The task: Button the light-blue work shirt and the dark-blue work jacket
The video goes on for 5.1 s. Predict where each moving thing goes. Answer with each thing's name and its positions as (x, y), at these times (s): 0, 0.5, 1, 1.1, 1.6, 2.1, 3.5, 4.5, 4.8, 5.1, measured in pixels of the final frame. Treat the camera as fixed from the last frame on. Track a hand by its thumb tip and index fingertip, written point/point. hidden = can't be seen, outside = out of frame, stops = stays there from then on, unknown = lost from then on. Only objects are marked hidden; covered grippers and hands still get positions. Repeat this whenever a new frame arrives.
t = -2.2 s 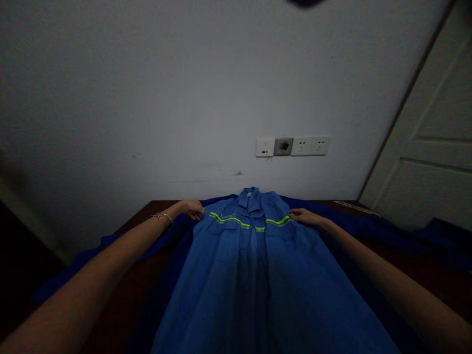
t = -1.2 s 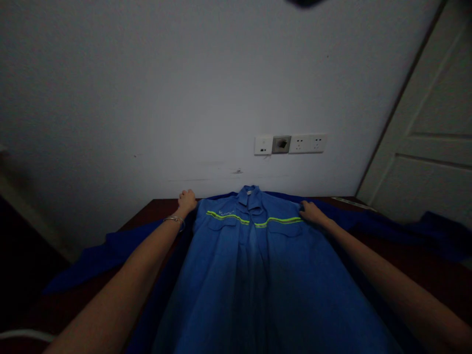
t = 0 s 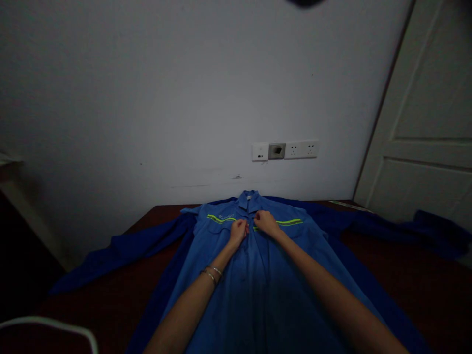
left hand: (246, 220)/(248, 227) (240, 218)/(242, 224) (240, 218)/(242, 223) (240, 219)/(242, 223) (243, 227)/(246, 222) (249, 222)/(249, 220) (250, 222)/(252, 221) stops
right hand: (257, 219)/(256, 220) (253, 228)/(257, 226) (257, 225)/(257, 227) (257, 225)/(257, 227) (261, 223)/(258, 225) (258, 218)/(255, 220) stops

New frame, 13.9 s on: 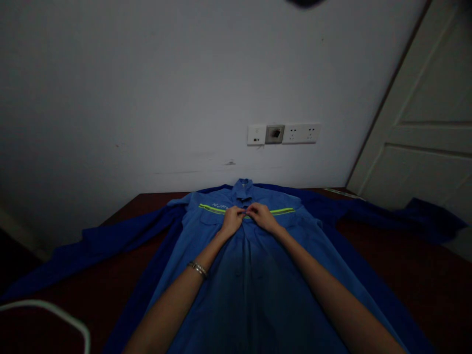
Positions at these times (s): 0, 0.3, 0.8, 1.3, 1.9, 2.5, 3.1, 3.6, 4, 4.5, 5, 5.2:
left hand: (244, 215)/(247, 211) (244, 215)/(246, 211) (243, 215)/(246, 211) (243, 213)/(246, 209) (243, 213)/(246, 211) (243, 214)/(246, 212) (242, 212)/(245, 211) (239, 211)/(242, 210) (238, 210)/(243, 206) (237, 232)/(242, 232) (237, 241)/(241, 240) (237, 239)/(239, 240)
right hand: (248, 213)/(246, 213) (252, 208)/(247, 202) (248, 212)/(242, 207) (251, 210)/(247, 209) (251, 211)/(251, 209) (250, 211)/(253, 209) (248, 210)/(249, 207) (252, 211)/(245, 205) (252, 204)/(247, 200) (242, 239)/(249, 237) (252, 243)/(249, 239) (255, 239)/(249, 236)

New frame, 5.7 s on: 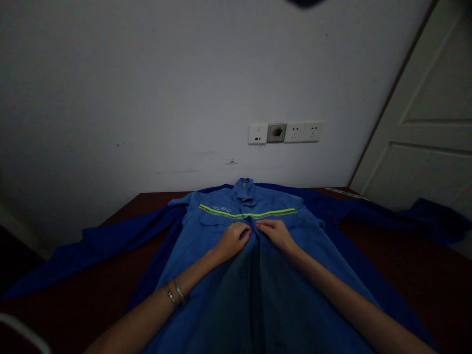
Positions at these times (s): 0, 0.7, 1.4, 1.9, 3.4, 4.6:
left hand: (250, 233)/(254, 232) (248, 234)/(250, 230) (248, 234)/(249, 232) (247, 234)/(247, 233) (247, 237)/(244, 230) (250, 239)/(252, 237)
right hand: (256, 225)/(252, 224) (255, 231)/(251, 228) (256, 233)/(248, 231) (254, 234)/(248, 232) (253, 238)/(248, 236) (257, 230)/(254, 225)

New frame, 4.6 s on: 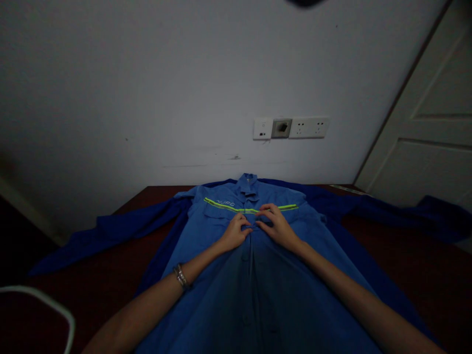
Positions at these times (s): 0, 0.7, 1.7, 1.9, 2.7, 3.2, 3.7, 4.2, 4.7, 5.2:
light-blue work shirt: (252, 245) (252, 247) (253, 247) (253, 246) (252, 246) (252, 246) (252, 248) (253, 253) (252, 264) (250, 274)
left hand: (252, 230)/(254, 229) (251, 230)/(254, 229) (252, 227)/(253, 229) (251, 227)/(253, 228) (251, 225)/(252, 226) (252, 225)/(252, 225) (252, 226)/(254, 224) (250, 236)/(250, 241) (241, 271)/(245, 265) (240, 270)/(245, 268)
right hand: (259, 222)/(256, 217) (257, 226)/(249, 220) (259, 226)/(253, 223) (259, 226)/(254, 224) (259, 234)/(257, 234) (259, 236)/(258, 237) (265, 227)/(261, 227) (264, 225)/(260, 227) (262, 237)/(266, 236) (254, 274)/(257, 270)

